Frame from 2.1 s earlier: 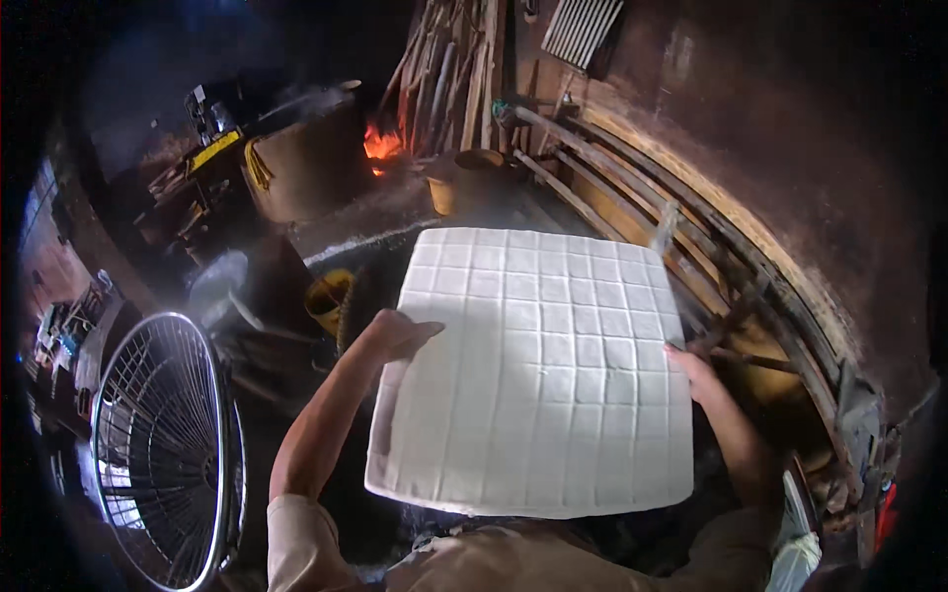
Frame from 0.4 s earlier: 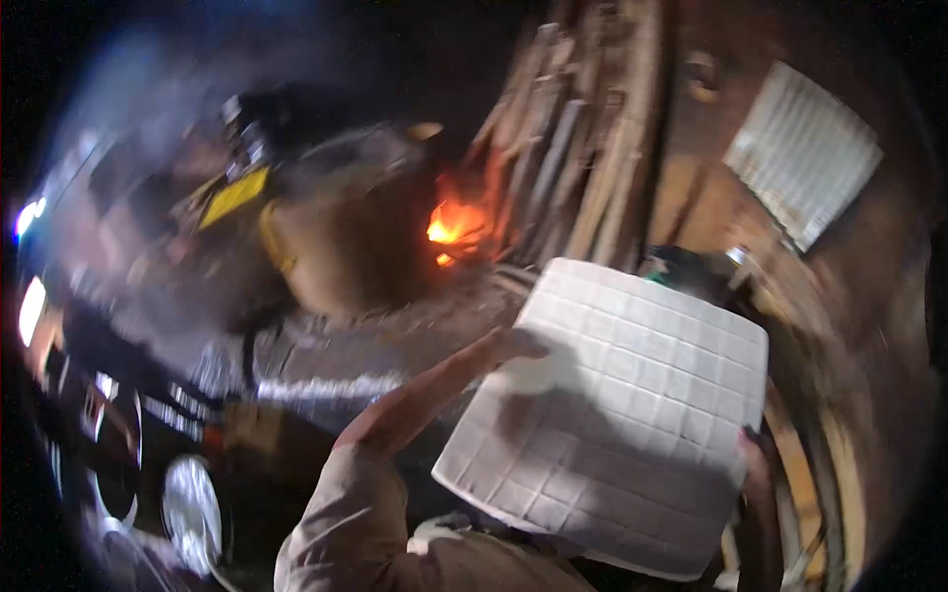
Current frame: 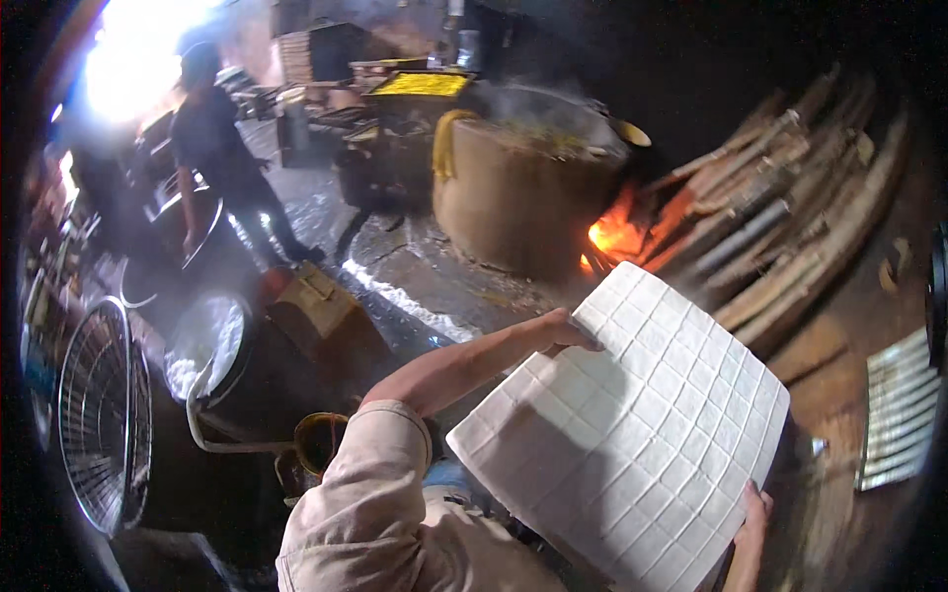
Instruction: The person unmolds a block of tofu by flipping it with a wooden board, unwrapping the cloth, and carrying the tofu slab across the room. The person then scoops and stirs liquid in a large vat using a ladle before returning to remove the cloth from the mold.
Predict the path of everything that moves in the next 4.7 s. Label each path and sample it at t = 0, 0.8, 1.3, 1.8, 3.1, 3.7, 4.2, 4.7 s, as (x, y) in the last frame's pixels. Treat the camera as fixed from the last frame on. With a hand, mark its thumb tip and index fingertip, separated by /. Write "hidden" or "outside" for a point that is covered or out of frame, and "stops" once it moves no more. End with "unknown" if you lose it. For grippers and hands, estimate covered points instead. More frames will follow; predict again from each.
white tofu slab on a wooden board: (640, 422) (527, 248) (464, 233) (462, 235) (440, 236) (435, 233) (429, 239) (405, 249)
left hand: (602, 344)/(587, 334) (470, 207)/(453, 223) (405, 207)/(392, 221) (411, 210)/(388, 224) (372, 245)/(376, 234) (376, 240)/(361, 250) (382, 261)/(367, 260) (360, 276)/(354, 280)
right hand: (751, 477)/(747, 480) (628, 223)/(623, 228) (565, 186)/(566, 194) (560, 192)/(559, 197) (533, 197)/(534, 204) (531, 197)/(533, 203) (525, 196)/(528, 199) (497, 204)/(501, 206)

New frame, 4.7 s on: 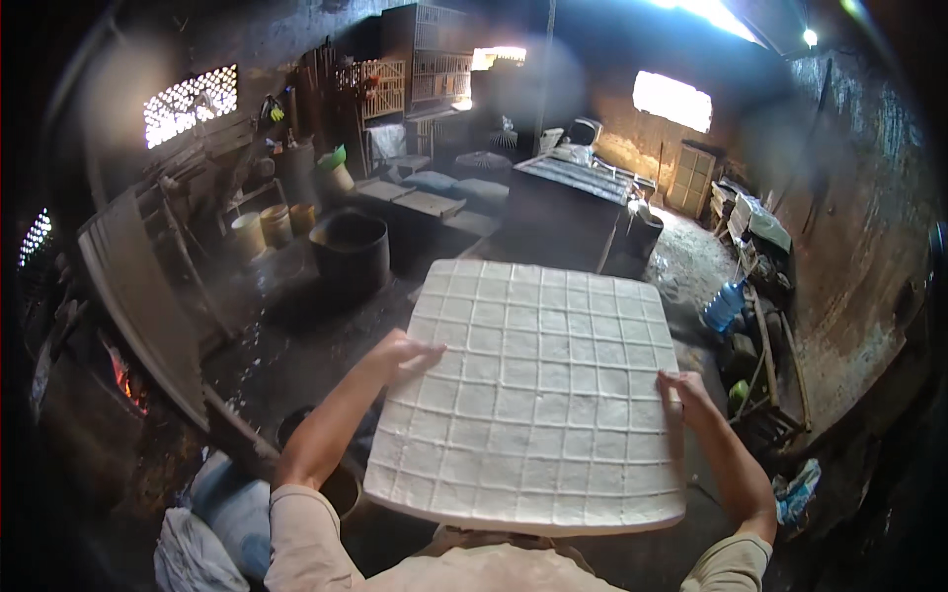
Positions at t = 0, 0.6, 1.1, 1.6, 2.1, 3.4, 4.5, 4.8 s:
white tofu slab on a wooden board: (533, 382) (518, 390) (504, 394) (519, 396) (512, 406) (479, 393) hidden hidden
left hand: (442, 341)/(438, 346) (430, 363)/(423, 364) (423, 365)/(406, 367) (451, 369)/(432, 370) (431, 379)/(418, 381) outside unknown
right hand: (659, 379)/(664, 386) (641, 385)/(643, 398) (627, 385)/(627, 395) (636, 399)/(635, 405) (622, 401)/(623, 403) (591, 506)/(587, 512) unknown

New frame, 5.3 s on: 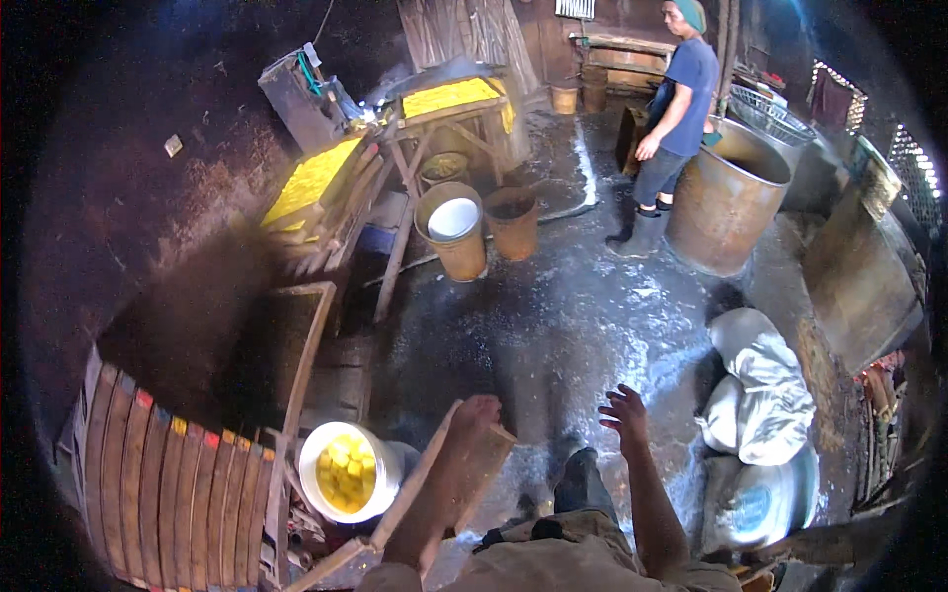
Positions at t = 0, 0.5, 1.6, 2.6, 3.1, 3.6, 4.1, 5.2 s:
left hand: (490, 400)/(492, 396) (466, 396)/(467, 405) (510, 151)/(512, 152) (568, 70)/(568, 71) (586, 86)/(586, 90) (653, 64)/(653, 65) (682, 81)/(681, 82) (776, 99)/(776, 102)
right hand: (616, 396)/(619, 383) (602, 228)/(604, 228) (598, 96)/(596, 100) (639, 59)/(642, 63) (665, 53)/(670, 56) (688, 64)/(693, 69) (726, 71)/(730, 76) (818, 116)/(823, 116)

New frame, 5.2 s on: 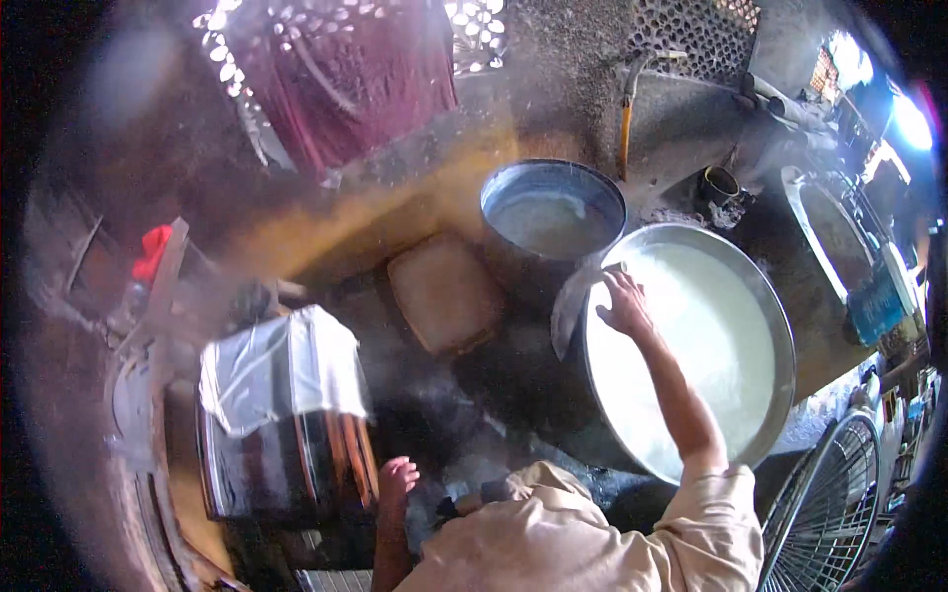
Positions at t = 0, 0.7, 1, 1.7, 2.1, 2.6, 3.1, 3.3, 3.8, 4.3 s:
wide round metal ladle with wooden handle: (575, 308) (577, 237) (616, 207) (589, 233) (537, 283) (533, 237) (616, 205) (650, 241) (676, 373) (697, 402)
left hand: (399, 456)/(404, 453) (420, 244)/(422, 247) (439, 202)/(442, 204) (398, 269)/(396, 278) (360, 329)/(362, 339) (365, 322)/(366, 334) (425, 233)/(425, 234) (430, 233)/(432, 235) (468, 226)/(468, 231) (532, 242)/(533, 243)
right hand: (601, 300)/(602, 275) (645, 216)/(647, 208) (644, 240)/(645, 247) (607, 252)/(612, 261) (524, 304)/(522, 309) (530, 265)/(532, 266) (610, 250)/(613, 255) (630, 289)/(635, 293) (630, 401)/(632, 407) (654, 430)/(656, 433)

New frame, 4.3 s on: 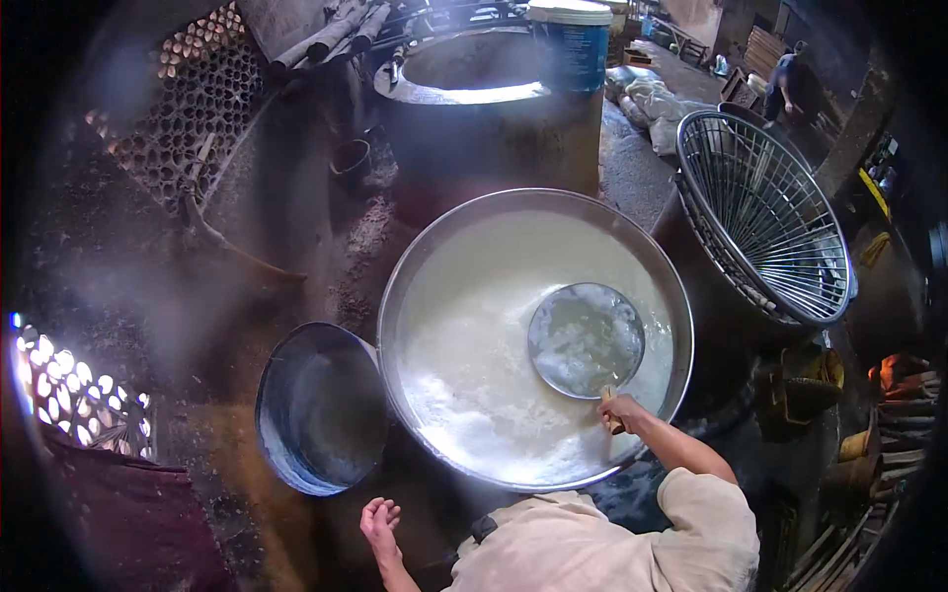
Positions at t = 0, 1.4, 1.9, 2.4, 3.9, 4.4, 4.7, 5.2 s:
wide round metal ladle with wooden handle: (585, 340) (530, 321) (554, 351) (588, 338) (494, 324) (510, 354) (549, 358) (589, 341)
left hand: (382, 502)/(381, 497) (415, 580)/(413, 573) (427, 582)/(425, 576) (434, 547)/(433, 541) (456, 569)/(453, 562) (433, 571)/(431, 565) (432, 561)/(431, 554) (445, 540)/(443, 533)
right hand: (599, 405)/(603, 404) (524, 369)/(530, 374) (551, 400)/(558, 405) (588, 392)/(593, 395) (506, 376)/(511, 379) (522, 407)/(526, 410) (552, 414)/(559, 418) (588, 399)/(592, 402)

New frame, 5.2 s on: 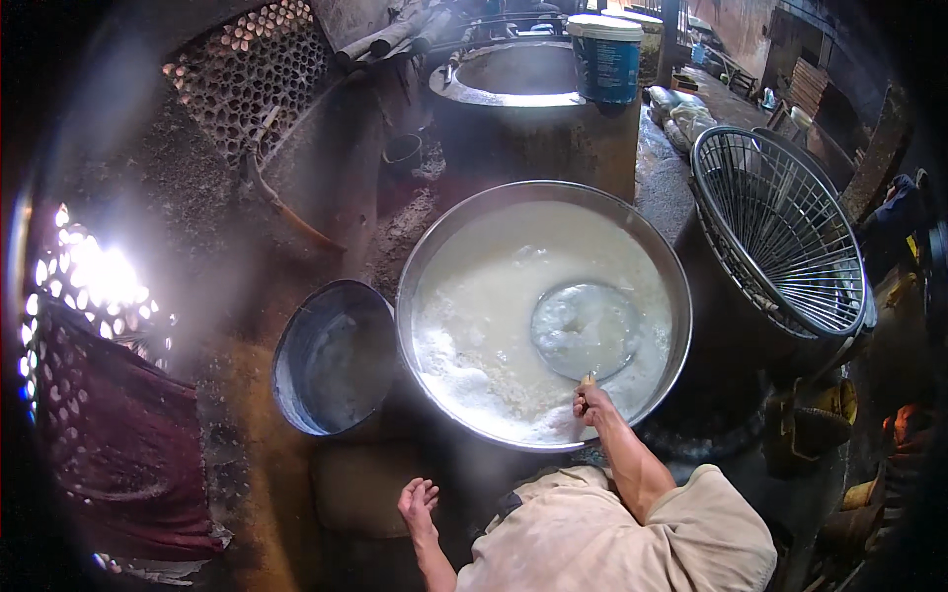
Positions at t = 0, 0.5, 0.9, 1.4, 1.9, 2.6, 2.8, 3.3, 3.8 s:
wide round metal ladle with wooden handle: (585, 332) (587, 295) (555, 282) (514, 297) (511, 321) (560, 336) (570, 333) (573, 306) (541, 294)
left hand: (419, 482)/(421, 477) (429, 484)/(431, 480) (432, 502)/(432, 498) (422, 507)/(423, 502) (405, 506)/(406, 501) (413, 493)/(416, 487) (418, 487)/(420, 481) (427, 478)/(428, 472) (423, 488)/(425, 484)
right hand: (577, 385)/(580, 388) (578, 350)/(580, 352) (553, 335)/(556, 336) (514, 347)/(518, 348) (512, 378)/(517, 379) (550, 391)/(553, 393) (557, 386)/(563, 390) (559, 357)/(562, 360) (531, 342)/(534, 342)

